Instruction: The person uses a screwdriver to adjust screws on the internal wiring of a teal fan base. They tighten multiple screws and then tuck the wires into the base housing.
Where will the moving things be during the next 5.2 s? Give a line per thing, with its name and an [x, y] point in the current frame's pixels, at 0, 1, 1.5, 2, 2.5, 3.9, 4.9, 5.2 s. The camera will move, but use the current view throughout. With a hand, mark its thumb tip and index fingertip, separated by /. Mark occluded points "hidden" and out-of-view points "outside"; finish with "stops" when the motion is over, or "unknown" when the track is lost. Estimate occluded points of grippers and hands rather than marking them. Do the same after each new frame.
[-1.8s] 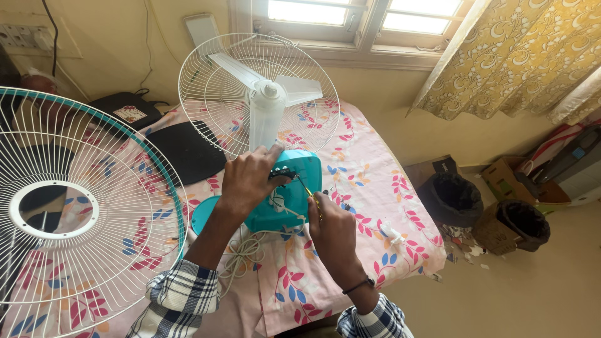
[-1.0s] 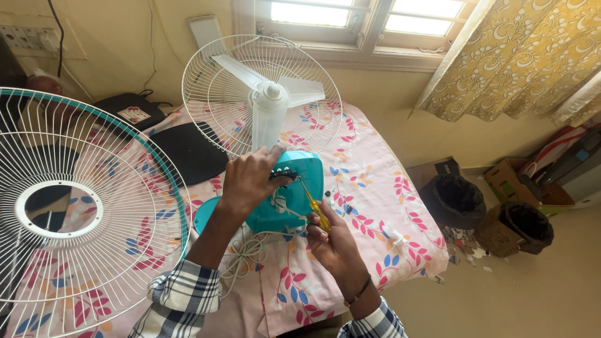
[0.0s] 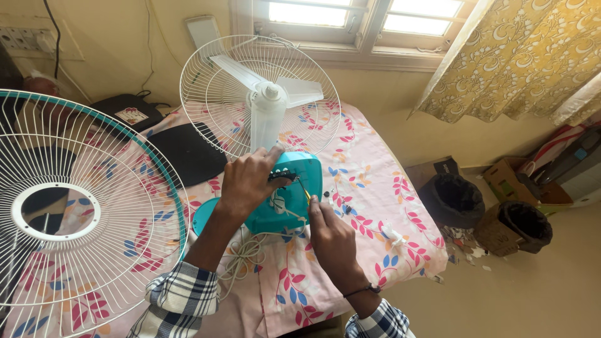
right hand: [315, 217]/[314, 196] [305, 209]/[316, 199] [314, 212]/[317, 201] [299, 207]/[308, 197] [313, 197]/[314, 192] [308, 196]/[312, 196] [320, 199]/[318, 208] [312, 205]/[316, 200]

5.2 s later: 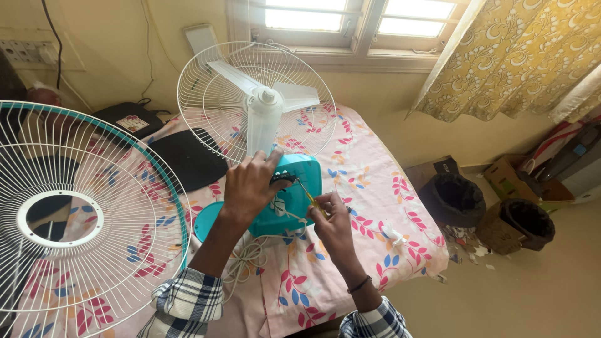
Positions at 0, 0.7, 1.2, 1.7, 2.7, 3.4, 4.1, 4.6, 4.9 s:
right hand: [312, 205]/[315, 201] [306, 201]/[313, 204] [316, 197]/[301, 199] [317, 202]/[313, 209] [322, 212]/[314, 193] [321, 209]/[313, 189] [317, 197]/[308, 197] [316, 203]/[314, 201] [313, 205]/[313, 201]

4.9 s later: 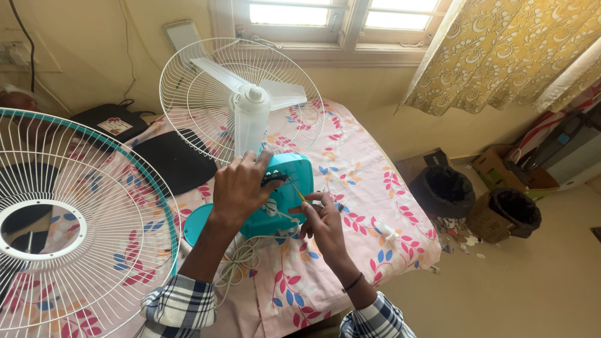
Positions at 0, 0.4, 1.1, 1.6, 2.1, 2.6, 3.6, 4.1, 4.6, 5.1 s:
right hand: [305, 204]/[305, 200] [304, 210]/[301, 189] [303, 193]/[298, 188] [310, 197]/[296, 191] [305, 205]/[307, 201] [305, 208]/[305, 193] [309, 212]/[302, 188] [300, 196]/[294, 189] [307, 196]/[289, 193] [308, 207]/[310, 192]

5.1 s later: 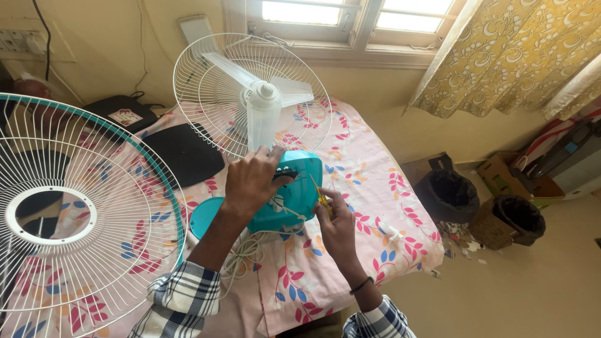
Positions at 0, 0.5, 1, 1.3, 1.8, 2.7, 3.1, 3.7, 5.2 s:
yellow-handled screwdriver: [320, 195] [312, 191] [311, 191] [317, 193] [310, 193] [311, 192] [320, 197] [310, 192] [303, 185]
right hand: [316, 203]/[318, 188] [313, 205]/[311, 186] [314, 205]/[310, 186] [324, 207]/[311, 185] [320, 208]/[310, 184] [319, 193]/[308, 190] [321, 209]/[319, 195] [311, 203]/[311, 185] [303, 194]/[306, 187]

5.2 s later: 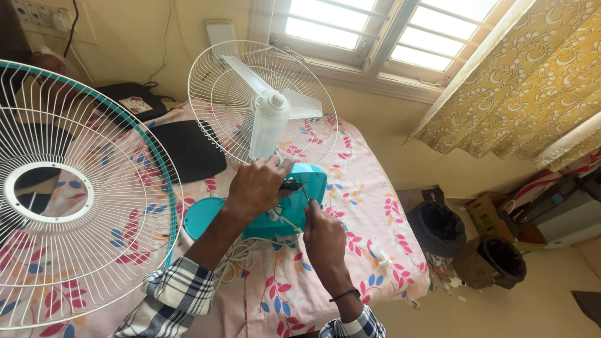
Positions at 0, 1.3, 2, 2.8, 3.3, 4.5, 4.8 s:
left hand: [289, 194]/[288, 164] [249, 182]/[251, 160] [242, 196]/[247, 165] [284, 241]/[290, 232] [271, 219]/[269, 203] [276, 222]/[256, 202] [281, 225]/[257, 208]
right hand: [307, 209]/[310, 202] [320, 210]/[328, 207] [318, 211]/[319, 212] [354, 214]/[354, 210] [350, 213]/[349, 209] [321, 208]/[322, 206] [329, 212]/[329, 207]

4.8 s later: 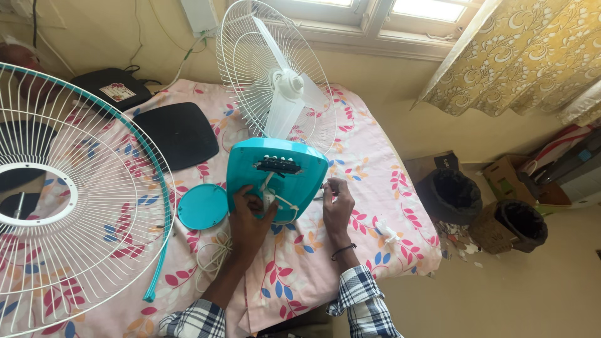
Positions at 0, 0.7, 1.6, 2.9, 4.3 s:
table fan with teal base: [275, 179] [276, 177] [262, 176] [261, 176] [279, 176]
left hand: [278, 204]/[251, 187] [278, 200]/[262, 175] [270, 198]/[250, 178] [265, 199]/[248, 182] [279, 205]/[266, 185]
right hand: [329, 186]/[328, 182] [330, 183]/[332, 178] [318, 197]/[319, 196] [279, 206]/[279, 201] [296, 200]/[294, 195]

